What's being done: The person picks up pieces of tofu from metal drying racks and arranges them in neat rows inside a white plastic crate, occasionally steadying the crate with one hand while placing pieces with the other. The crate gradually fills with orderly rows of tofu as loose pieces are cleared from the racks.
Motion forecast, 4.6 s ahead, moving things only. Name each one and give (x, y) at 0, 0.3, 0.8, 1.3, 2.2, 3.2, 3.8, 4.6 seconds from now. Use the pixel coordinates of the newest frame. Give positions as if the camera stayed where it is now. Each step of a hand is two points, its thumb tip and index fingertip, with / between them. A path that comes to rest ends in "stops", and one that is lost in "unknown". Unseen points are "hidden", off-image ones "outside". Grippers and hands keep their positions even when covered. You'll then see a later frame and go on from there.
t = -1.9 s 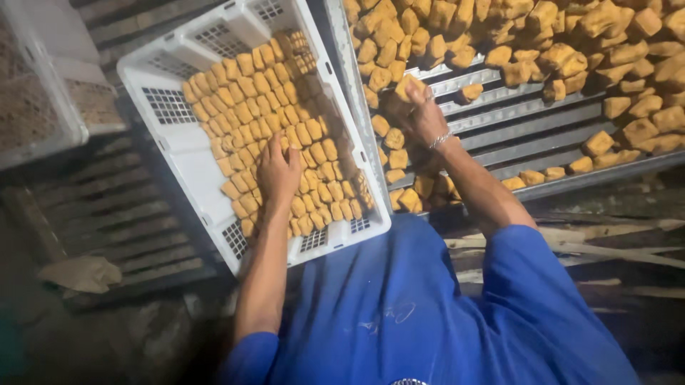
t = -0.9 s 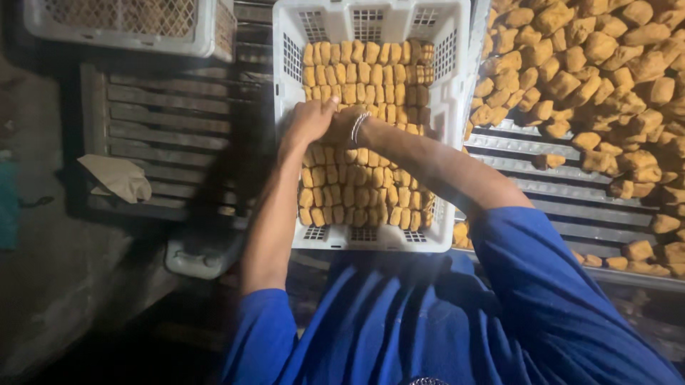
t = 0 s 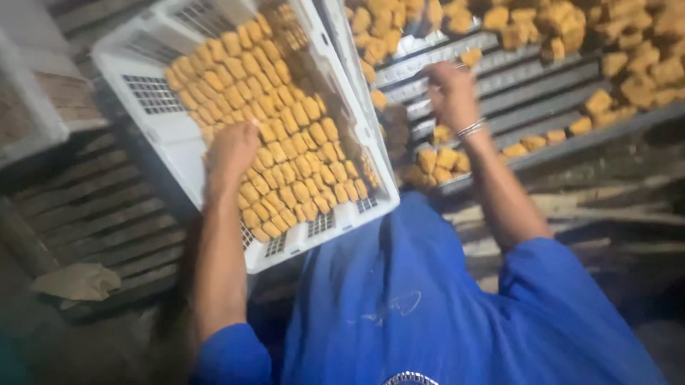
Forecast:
handful of fried tofu: (442, 134) (443, 118) (436, 116) (457, 91) (491, 102) (377, 105) (397, 129) (383, 66)
fried tofu cube: (470, 57) (470, 57) (470, 57) (470, 57) (470, 57) (384, 101) hidden hidden
left hand: (254, 122)/(254, 134) (215, 121)/(201, 108) (189, 145)/(170, 132) (182, 151)/(168, 142) (177, 150)/(166, 142) (183, 147)/(172, 140) (185, 144)/(175, 137) (194, 142)/(183, 134)
right hand: (429, 85)/(422, 69) (423, 138)/(442, 130) (431, 119)/(445, 113) (445, 98)/(462, 87) (484, 102)/(502, 99) (382, 131)/(382, 107) (382, 149)/(400, 124) (367, 99)/(394, 64)

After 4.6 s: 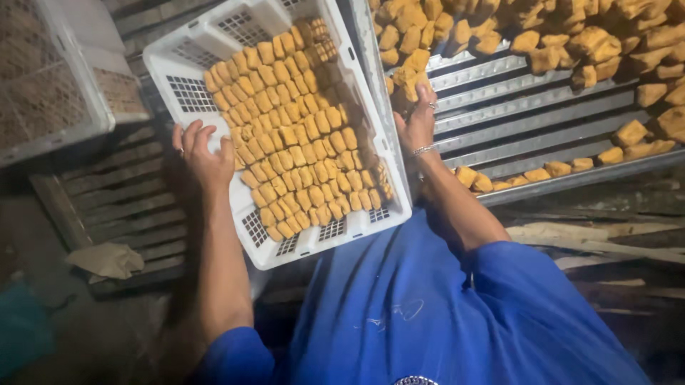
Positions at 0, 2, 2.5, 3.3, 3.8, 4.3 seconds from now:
handful of fried tofu: hidden hidden hidden hidden (509, 156) (508, 129)
left hand: (224, 140)/(215, 132) (287, 128)/(273, 112) (276, 131)/(261, 117) (268, 123)/(254, 109) (272, 116)/(257, 103) (277, 118)/(263, 103)

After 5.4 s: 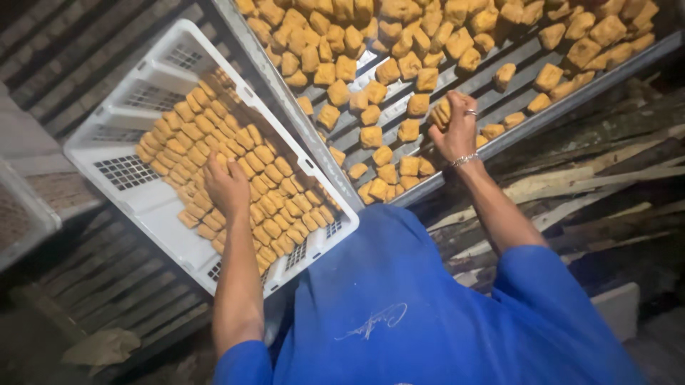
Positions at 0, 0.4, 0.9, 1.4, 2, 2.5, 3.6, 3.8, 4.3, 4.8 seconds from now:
handful of fried tofu: (442, 112) (426, 89) (386, 78) (301, 40) (234, 155) (222, 164) hidden hidden hidden hidden
left hand: (231, 158)/(213, 149) (235, 159)/(217, 150) (240, 159)/(220, 147) (222, 155)/(213, 144) (203, 140)/(212, 157) (196, 151)/(192, 152) (195, 175)/(199, 171) (200, 174)/(203, 168) (227, 152)/(226, 151) (250, 143)/(220, 132)
right hand: (433, 121)/(449, 87) (410, 107)/(432, 74) (380, 97)/(382, 61) (305, 78)/(303, 15) (252, 167)/(230, 177) (222, 174)/(217, 169) (218, 187)/(219, 176) (224, 180)/(221, 169) (219, 128)/(210, 118) (442, 82)/(434, 78)

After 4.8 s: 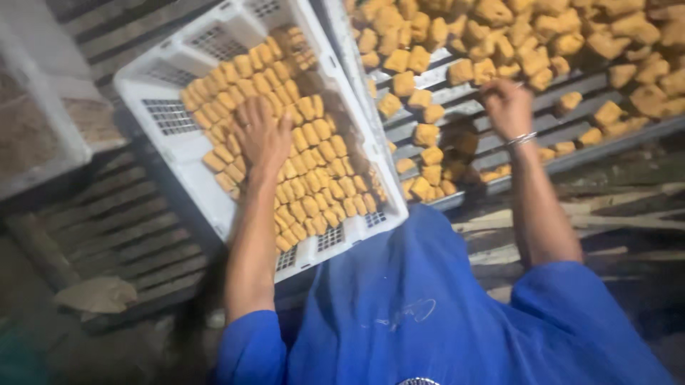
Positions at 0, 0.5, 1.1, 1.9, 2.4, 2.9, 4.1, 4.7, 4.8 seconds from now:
handful of fried tofu: (426, 135) (415, 136) (478, 93) (473, 85) (463, 65) (451, 60) (290, 89) hidden hidden
left hand: (285, 113)/(256, 95) (196, 125)/(158, 108) (159, 145)/(129, 141) (162, 149)/(138, 148) (172, 146)/(152, 145) (189, 141)/(158, 141) (274, 100)/(265, 89) (259, 107)/(243, 89) (253, 108)/(238, 91)
right hand: (491, 95)/(484, 89) (424, 152)/(428, 140) (464, 106)/(486, 86) (446, 88)/(481, 72) (433, 82)/(472, 50) (420, 79)/(461, 42) (284, 101)/(280, 93) (455, 78)/(468, 51) (435, 107)/(442, 82)

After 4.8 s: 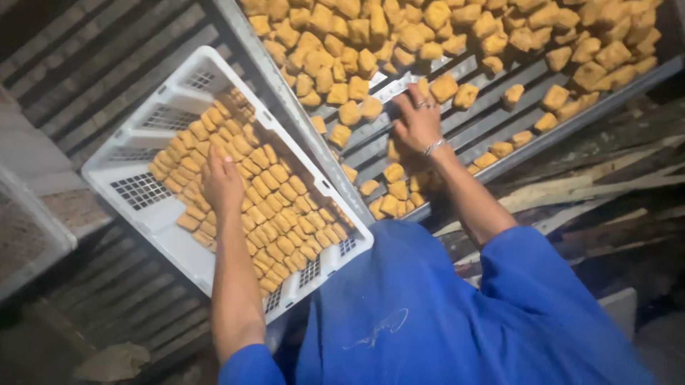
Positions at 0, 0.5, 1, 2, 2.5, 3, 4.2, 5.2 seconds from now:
handful of fried tofu: hidden (498, 152) (483, 136) (431, 75) (429, 109) (453, 106) (398, 109) (327, 81)
left hand: (228, 158)/(212, 145) (222, 162)/(205, 149) (223, 163)/(207, 151) (229, 164)/(212, 150) (228, 159)/(211, 147) (231, 158)/(214, 145) (235, 156)/(217, 144) (228, 132)/(220, 123)
right hand: (399, 119)/(400, 95) (447, 116)/(458, 105) (480, 117)/(479, 115) (424, 90)/(440, 63) (420, 129)/(436, 99) (438, 120)/(471, 91) (387, 118)/(416, 91) (323, 113)/(358, 47)

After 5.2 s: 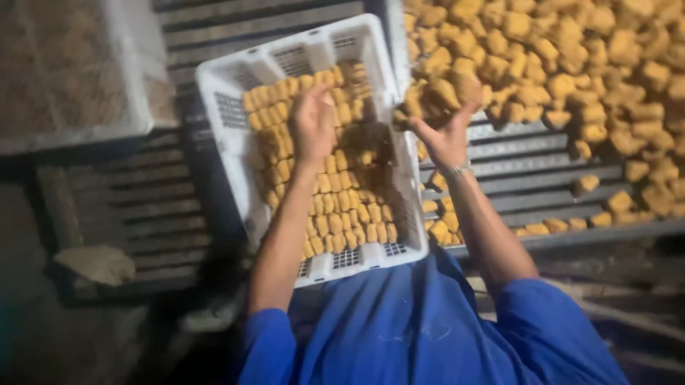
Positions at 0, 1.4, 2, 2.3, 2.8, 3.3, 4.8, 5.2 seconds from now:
handful of fried tofu: (439, 96) (312, 103) (292, 124) (297, 122) hidden hidden hidden hidden
handful of fried tofu: hidden hidden hidden hidden (462, 186) (456, 190) (439, 134) (416, 147)
left hand: (319, 100)/(317, 89) (288, 126)/(283, 123) (288, 137)/(282, 112) (288, 136)/(286, 124) (287, 127)/(272, 97) (287, 123)/(262, 94) (227, 147)/(203, 130) (228, 144)/(204, 128)
right hand: (411, 123)/(469, 82) (310, 110)/(304, 96) (291, 144)/(293, 137) (302, 138)/(304, 131) (337, 133)/(337, 115) (452, 195)/(452, 184) (418, 159)/(439, 132) (407, 162)/(415, 138)

